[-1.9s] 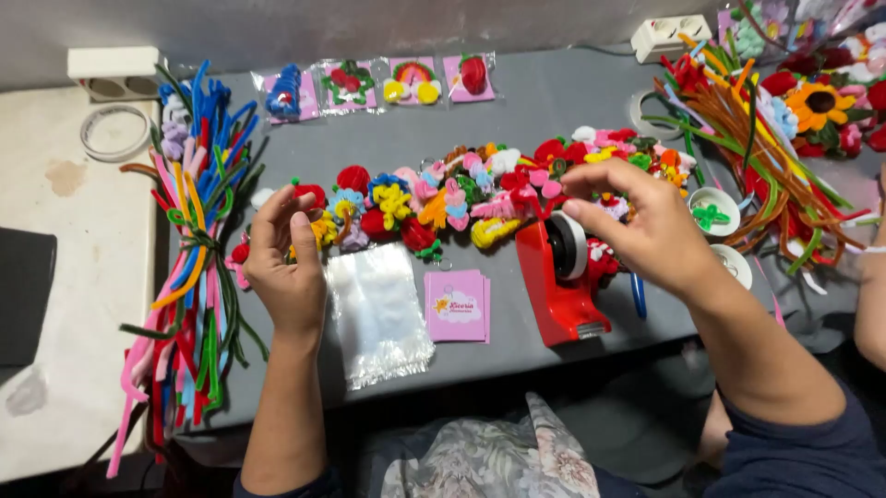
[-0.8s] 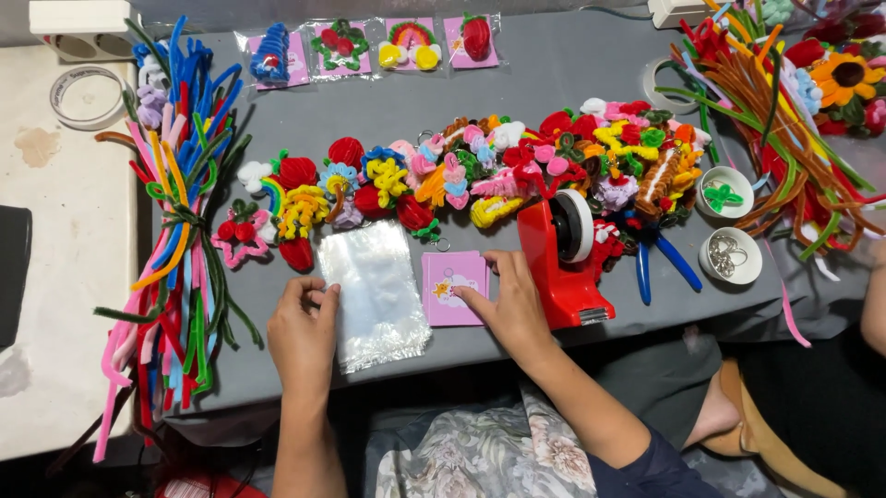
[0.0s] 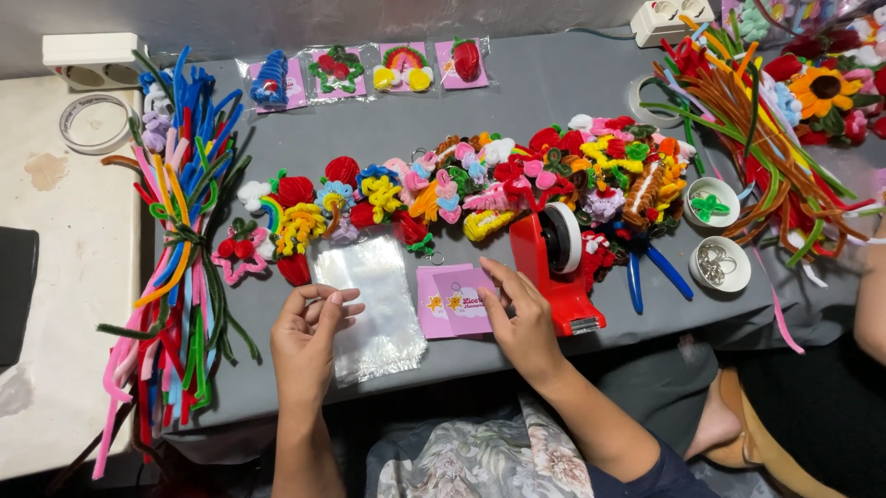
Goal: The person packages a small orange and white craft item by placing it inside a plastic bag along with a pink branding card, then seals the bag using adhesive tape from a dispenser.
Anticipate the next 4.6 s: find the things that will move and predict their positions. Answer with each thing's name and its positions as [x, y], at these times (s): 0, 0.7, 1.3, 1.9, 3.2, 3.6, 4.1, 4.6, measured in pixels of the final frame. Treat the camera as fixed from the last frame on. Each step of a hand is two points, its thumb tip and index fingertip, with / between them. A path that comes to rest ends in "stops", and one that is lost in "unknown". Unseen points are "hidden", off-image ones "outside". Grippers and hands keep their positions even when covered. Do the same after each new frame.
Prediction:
pink branding card: [467, 300] [526, 238] [511, 203] [491, 228] [461, 328] [458, 337] stops
clear plastic bag: [368, 304] [372, 307] [423, 318] [443, 319] [457, 342] [458, 338] [458, 336] [464, 331]
left hand: [334, 296]/[337, 294] [382, 305]/[393, 297] [408, 300]/[424, 302] [427, 298]/[433, 298] [453, 330]/[457, 324] [456, 331]/[458, 332] [454, 329]/[457, 330] [451, 323]/[464, 314]
right hand: [480, 289]/[480, 258] [582, 259]/[583, 241] [572, 213]/[572, 196] [550, 227]/[551, 214] [491, 299]/[487, 301] [485, 309]/[486, 312] [483, 307]/[485, 312] [494, 306]/[499, 312]

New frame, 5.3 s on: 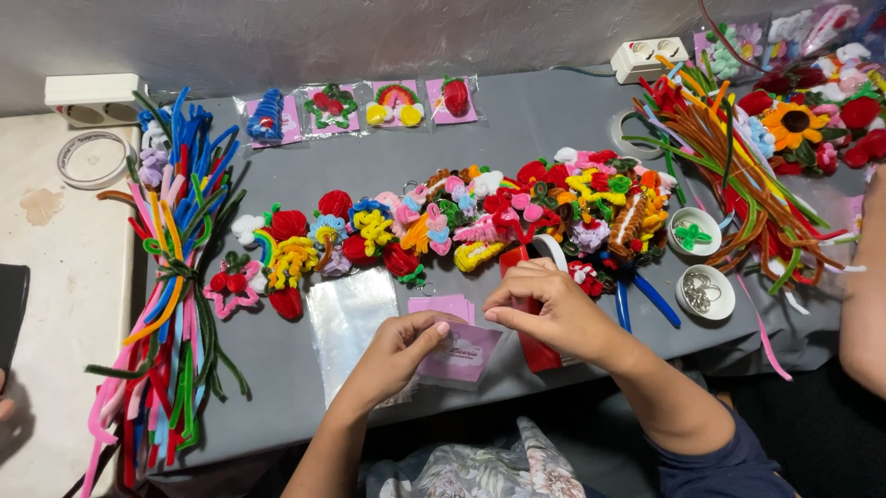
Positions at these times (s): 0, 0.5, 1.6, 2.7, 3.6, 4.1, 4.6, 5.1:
pink branding card: [455, 353] [462, 344] [437, 333] [415, 319] [397, 320] stops
clear plastic bag: [458, 344] [462, 336] [431, 326] [410, 311] [402, 302] stops
orange and yellow pipe-cleaner keychain: [652, 214] [652, 214] [652, 214] [672, 214] [675, 208] [507, 298] [471, 304] [466, 301]
left hand: [440, 328]/[459, 324] [445, 330]/[455, 298] [397, 313]/[417, 310] [385, 306]/[365, 287] [401, 301]/[386, 278] [470, 287]/[490, 285] [458, 287]/[469, 269] [449, 286]/[461, 270]
right hand: [488, 314]/[489, 318] [514, 300]/[508, 295] [684, 200]/[686, 192] [691, 203]/[697, 211] [695, 231]/[711, 221] [524, 316]/[522, 313] [510, 314]/[505, 307] [496, 312]/[488, 312]

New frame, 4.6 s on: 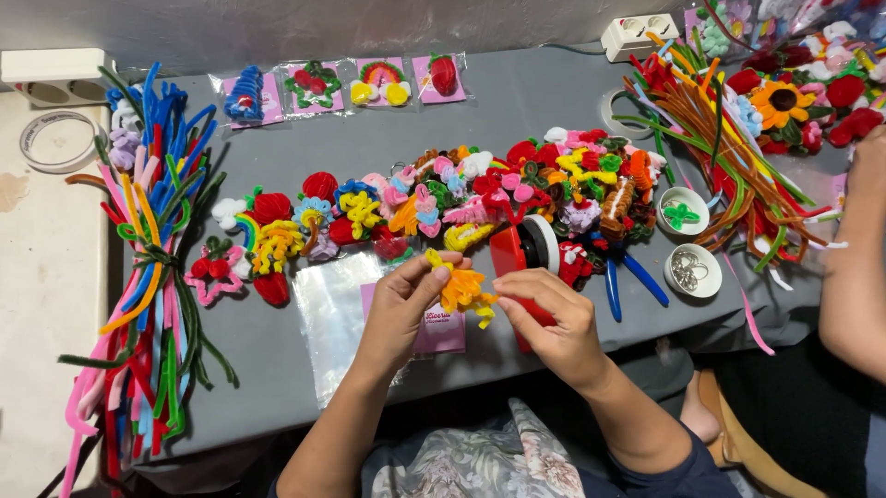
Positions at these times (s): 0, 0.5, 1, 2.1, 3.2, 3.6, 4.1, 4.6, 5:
orange and yellow pipe-cleaner keychain: [461, 286] [456, 283] [461, 288] [467, 289] [471, 314] [473, 308] [466, 296] [470, 311] [472, 327]
left hand: [447, 269]/[457, 250] [437, 268]/[449, 251] [450, 284]/[454, 263] [458, 310]/[454, 290] [459, 317]/[457, 317] [469, 318]/[466, 308] [465, 313]/[464, 303] [470, 317]/[470, 308] [471, 320]/[471, 312]
right hand: [501, 296]/[495, 289] [486, 294]/[478, 294] [494, 295]/[488, 289] [480, 304]/[478, 292] [479, 308]/[479, 309] [492, 290]/[487, 269] [468, 306]/[468, 303] [478, 301]/[479, 314] [474, 311]/[471, 309]

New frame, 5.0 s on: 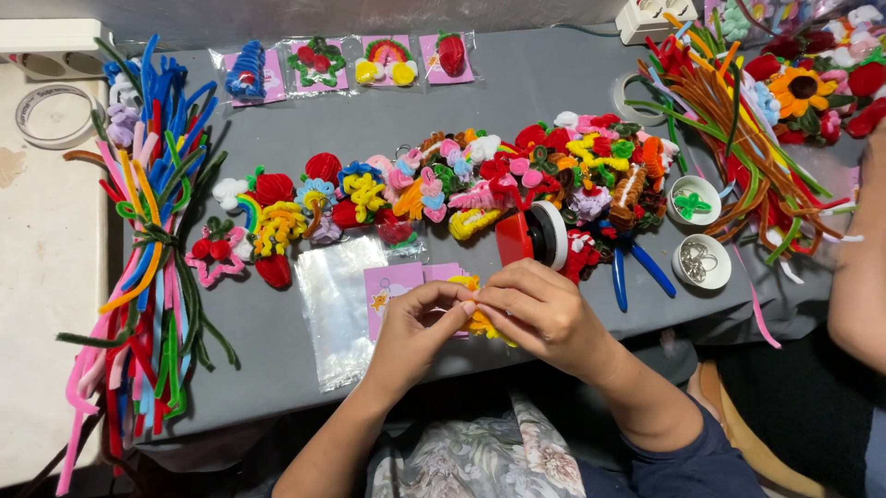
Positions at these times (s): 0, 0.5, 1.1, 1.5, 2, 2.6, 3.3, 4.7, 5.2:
pink branding card: [386, 293] [386, 293] [386, 293] [386, 293] [386, 293] [386, 293] [386, 293] [420, 291] [424, 292]
clear plastic bag: [393, 278] [393, 278] [393, 278] [393, 278] [393, 278] [393, 278] [393, 278] [413, 280] [420, 283]
orange and yellow pipe-cleaner keychain: [479, 317] [479, 329] [450, 284] [465, 286] [457, 288] [461, 279] [505, 232] [514, 185] [484, 166]
left hand: [478, 310]/[477, 301] [472, 307]/[474, 304] [427, 278]/[437, 272] [439, 283]/[446, 277] [444, 293]/[436, 287] [457, 277]/[447, 272] [359, 241]/[361, 230] [387, 240]/[389, 237] [421, 239]/[428, 230]
right hand: [483, 301]/[479, 299] [491, 304]/[482, 303] [540, 324]/[553, 334] [488, 307]/[484, 290] [479, 299]/[483, 307] [476, 289]/[468, 268] [527, 208]/[525, 204] [542, 158]/[536, 156] [510, 134]/[505, 141]

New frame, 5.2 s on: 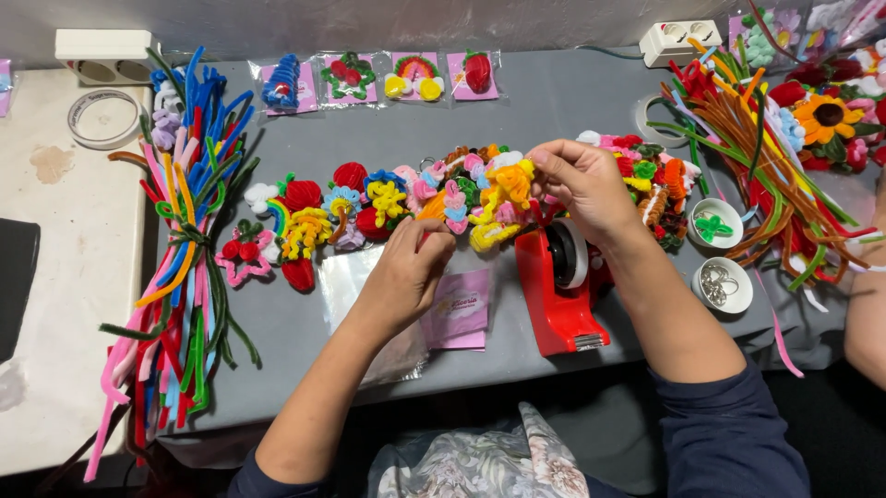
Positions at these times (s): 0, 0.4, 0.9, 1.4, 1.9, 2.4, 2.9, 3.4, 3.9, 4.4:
pink branding card: [454, 304] [456, 294] [452, 295] [442, 304] [431, 312] [428, 319] [446, 309] [431, 269] stops
clear plastic bag: [450, 295] [454, 284] [452, 286] [444, 292] [438, 298] [435, 304] [450, 292] [443, 260] [443, 261] [446, 266]
orange and yellow pipe-cleaner keychain: [509, 184] [486, 202] [458, 217] [457, 242] [456, 243] [453, 260] [463, 270] [488, 231] [471, 242] [475, 247]
left hand: [445, 252]/[452, 244] [444, 250]/[452, 245] [449, 250]/[453, 244] [434, 244]/[436, 240] [429, 240]/[431, 243] [432, 243]/[435, 247] [437, 253]/[445, 230] [404, 279]/[381, 247] [420, 277]/[419, 267] [421, 280]/[421, 274]
right hand: [537, 154]/[531, 160] [512, 171]/[507, 178] [470, 189]/[479, 195] [475, 218]/[469, 217] [483, 214]/[474, 217] [464, 221]/[457, 224] [469, 232]/[460, 232] [508, 193]/[499, 190] [511, 212]/[503, 208] [511, 222]/[507, 216]

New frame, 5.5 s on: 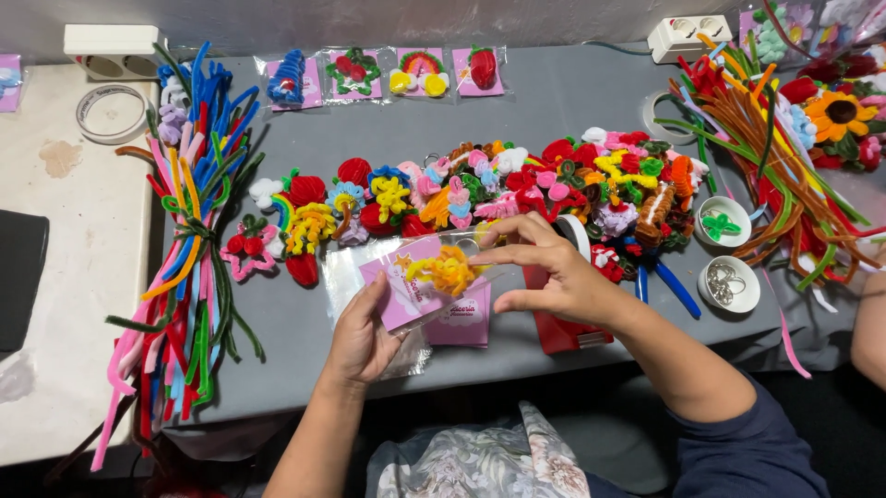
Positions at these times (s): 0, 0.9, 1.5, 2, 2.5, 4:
pink branding card: [410, 284] [417, 293] [428, 300] stops
clear plastic bag: [428, 278] [431, 287] [443, 297] [449, 297] stops
orange and yellow pipe-cleaner keychain: [444, 271] [435, 284] [439, 297] stops
left hand: [375, 282]/[401, 270] [375, 281]/[414, 272] [383, 285]/[423, 278] [386, 283]/[428, 279] [385, 283]/[427, 277] [383, 269]/[427, 256]
right hand: [491, 313]/[471, 263] [496, 294]/[470, 281] [475, 291]/[470, 282] [466, 315]/[452, 277] [463, 318]/[452, 278] [486, 298]/[476, 290]

